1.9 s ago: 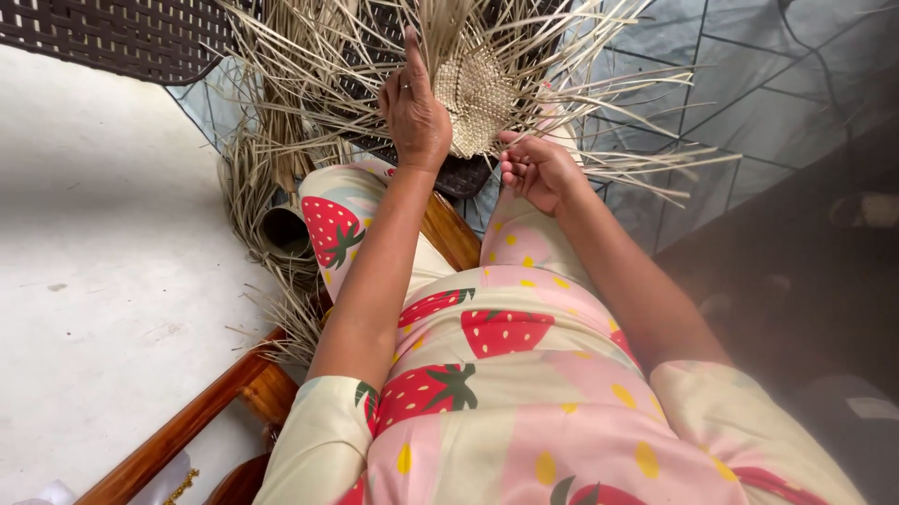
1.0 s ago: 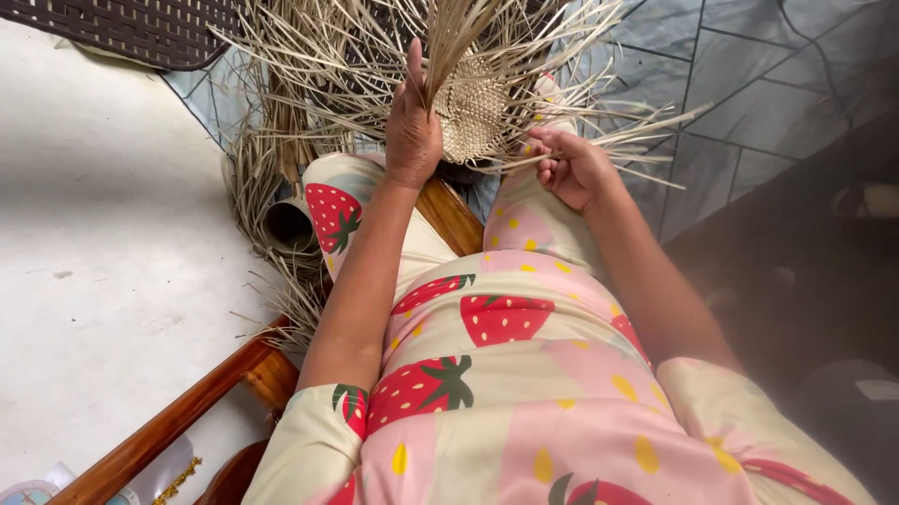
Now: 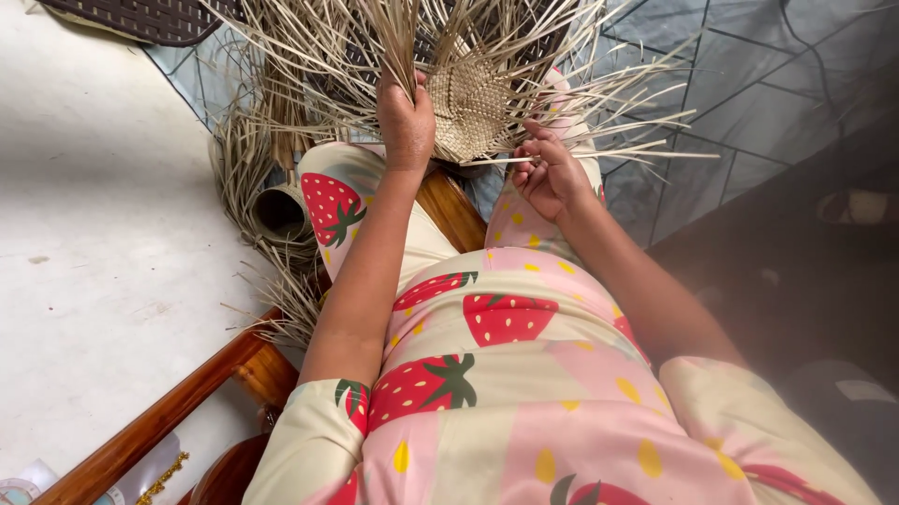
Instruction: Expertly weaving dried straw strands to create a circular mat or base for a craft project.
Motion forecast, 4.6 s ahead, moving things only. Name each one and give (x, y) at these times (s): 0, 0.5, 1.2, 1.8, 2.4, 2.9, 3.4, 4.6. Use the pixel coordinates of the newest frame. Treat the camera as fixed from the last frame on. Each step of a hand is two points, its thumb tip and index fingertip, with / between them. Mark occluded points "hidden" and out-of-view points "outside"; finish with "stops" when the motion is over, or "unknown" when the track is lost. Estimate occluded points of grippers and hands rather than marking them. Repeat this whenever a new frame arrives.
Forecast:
round woven straw mat with loose strands: (471, 107) (474, 118) (476, 126) (480, 141) (498, 124) (464, 205) (488, 242) (478, 109)
left hand: (420, 90)/(417, 68) (436, 104)/(423, 90) (446, 101)/(433, 90) (458, 119)/(456, 84) (478, 154)/(473, 102) (513, 132)/(538, 130) (492, 155)/(550, 168) (331, 164)/(356, 151)
right hand: (531, 147)/(529, 120) (538, 124)/(546, 108) (533, 104)/(538, 75) (500, 126)/(496, 71) (498, 85)/(512, 47) (362, 297)/(365, 284) (505, 177)/(509, 187) (593, 86)/(584, 93)

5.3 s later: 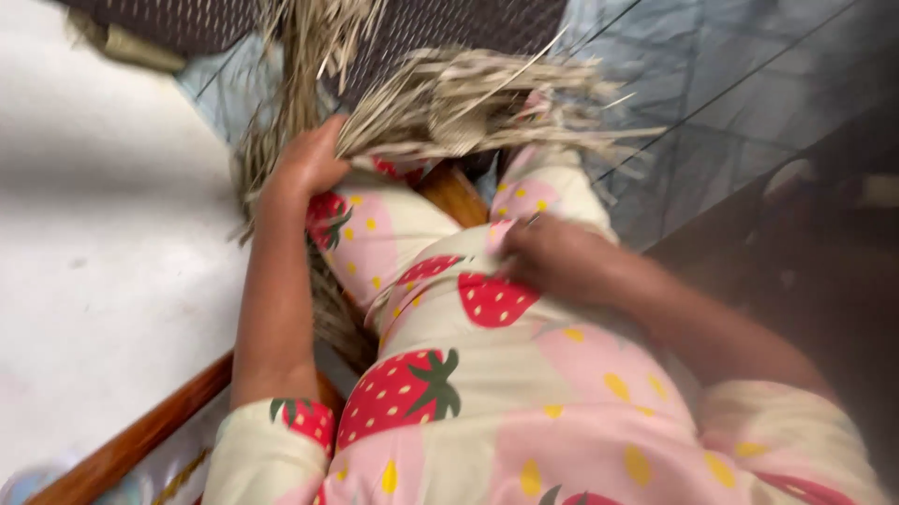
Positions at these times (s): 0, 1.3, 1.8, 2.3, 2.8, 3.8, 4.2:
round woven straw mat with loose strands: (459, 115) (464, 106) (461, 99) (469, 87) (468, 105) (472, 104) (462, 110)
left hand: (343, 164)/(345, 125) (376, 168)/(404, 139) (420, 148)/(424, 134) (464, 94)/(433, 112) (462, 110)/(449, 128) (447, 101)/(456, 102) (410, 93)/(412, 97)
right hand: (506, 273)/(513, 253) (510, 125)/(503, 117) (509, 105)/(493, 99) (495, 120)/(491, 78) (472, 152)/(474, 102) (489, 127)/(492, 108) (481, 164)/(481, 145)

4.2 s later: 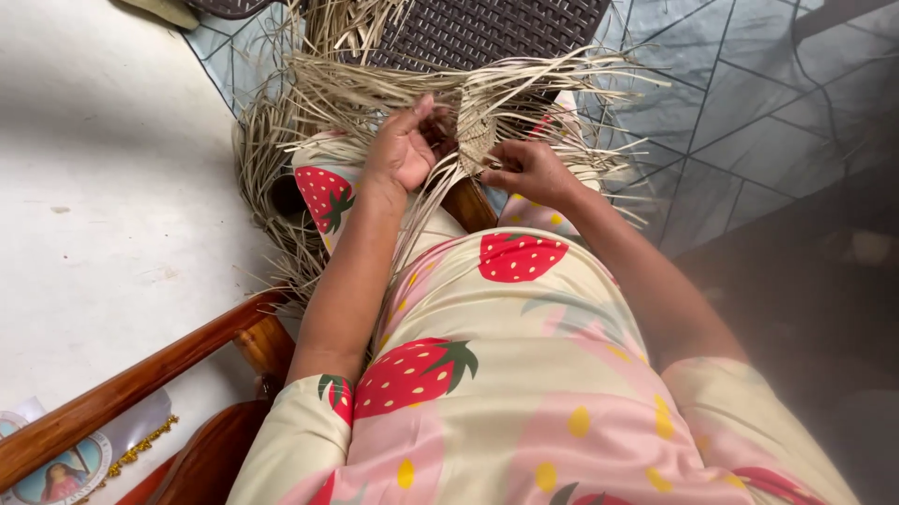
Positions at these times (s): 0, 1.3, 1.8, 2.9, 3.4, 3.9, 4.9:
round woven straw mat with loose strands: (476, 123) (500, 104) (501, 104) (509, 111) (505, 95) (528, 82) (505, 111)
left hand: (425, 97)/(426, 101) (503, 132)/(513, 121) (493, 120)/(486, 128) (484, 189)/(472, 140) (480, 203)/(465, 181) (455, 167)/(449, 129) (275, 140)/(268, 72)
right hand: (488, 181)/(490, 161) (528, 129)/(525, 142) (509, 117)/(505, 113) (542, 146)/(529, 136) (490, 185)/(476, 152) (568, 103)/(558, 108) (550, 131)/(540, 139)

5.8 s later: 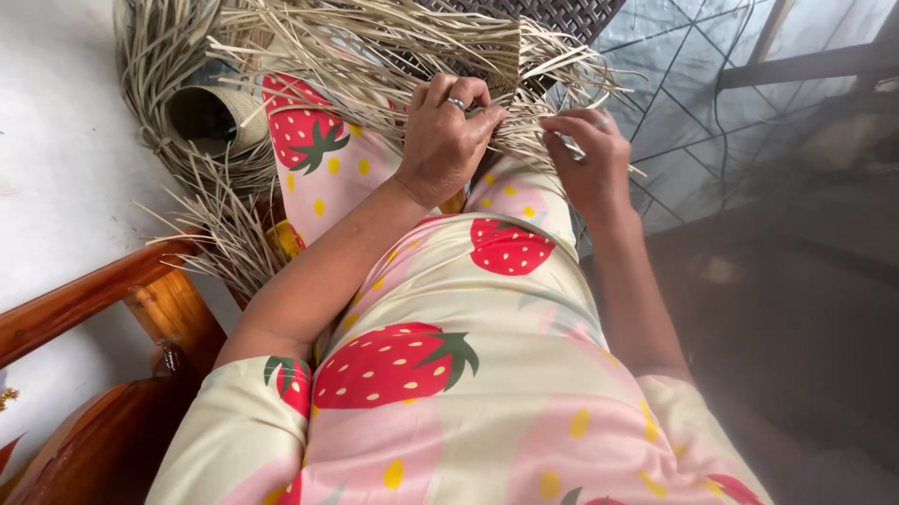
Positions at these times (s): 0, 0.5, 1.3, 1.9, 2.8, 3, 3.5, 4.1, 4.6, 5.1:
round woven straw mat with loose strands: (506, 67) (501, 66) (499, 75) (500, 84) (491, 87) (480, 96) (487, 81) (494, 82) (498, 86) (503, 88)
left hand: (489, 117)/(499, 115) (487, 105)/(490, 106) (478, 100)/(478, 107) (484, 124)/(486, 125) (479, 136)/(483, 134) (479, 134)/(483, 131) (483, 133)/(481, 130) (491, 125)/(494, 127) (478, 124)/(474, 128) (469, 224)/(470, 217)
right hand: (550, 136)/(547, 123) (508, 126)/(507, 118) (512, 130)/(510, 128) (507, 139)/(504, 136) (540, 55)/(527, 53) (481, 27)/(473, 24) (500, 122)/(489, 117) (499, 108)/(510, 111) (384, 252)/(390, 242) (519, 119)/(517, 106)

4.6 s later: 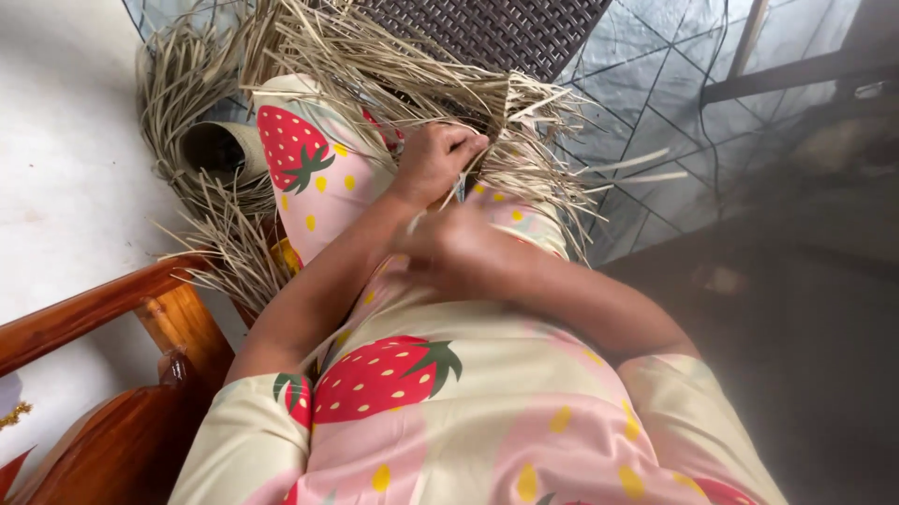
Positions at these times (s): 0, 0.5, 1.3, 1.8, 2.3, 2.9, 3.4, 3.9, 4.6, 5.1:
round woven straw mat with loose strands: (503, 109) (508, 111) (498, 105) (498, 106) (506, 123) (525, 123) (531, 126) (529, 118) stops
left hand: (484, 144)/(479, 148) (477, 240)/(477, 234) (468, 141)/(474, 141) (488, 147)/(490, 142) (505, 157)/(502, 162) (518, 168)/(523, 167) (522, 173)/(515, 180) (522, 172)/(522, 171) (522, 164)/(521, 161) (520, 153)/(516, 156)
right hand: (395, 269)/(400, 258) (523, 139)/(521, 127) (508, 141)/(499, 126) (514, 143)/(497, 117) (509, 157)/(511, 135) (526, 160)/(533, 151) (519, 181)/(511, 177) (529, 151)/(535, 146) (571, 159)/(585, 155) (537, 165)/(539, 158)

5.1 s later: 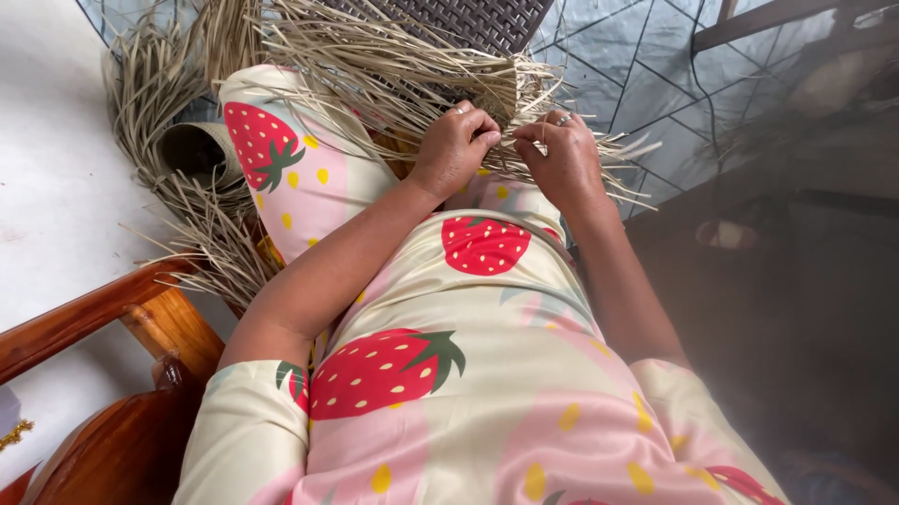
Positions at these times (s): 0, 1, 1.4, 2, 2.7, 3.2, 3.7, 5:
round woven straw mat with loose strands: (506, 98) (492, 97) (483, 91) (485, 88) (482, 93) (487, 93) (484, 98) (489, 102)
left hand: (498, 134)/(494, 138) (483, 137)/(483, 141) (486, 139)/(477, 144) (479, 134)/(474, 140) (477, 134)/(465, 138) (466, 106)/(467, 101) outside (465, 138)/(467, 138)
right hand: (516, 145)/(518, 138) (751, 51)/(625, 19) (496, 122)/(491, 112) (470, 142)/(472, 138) (485, 126)/(484, 115) (490, 125)/(491, 120) (494, 117)/(495, 117) (501, 121)/(495, 112)

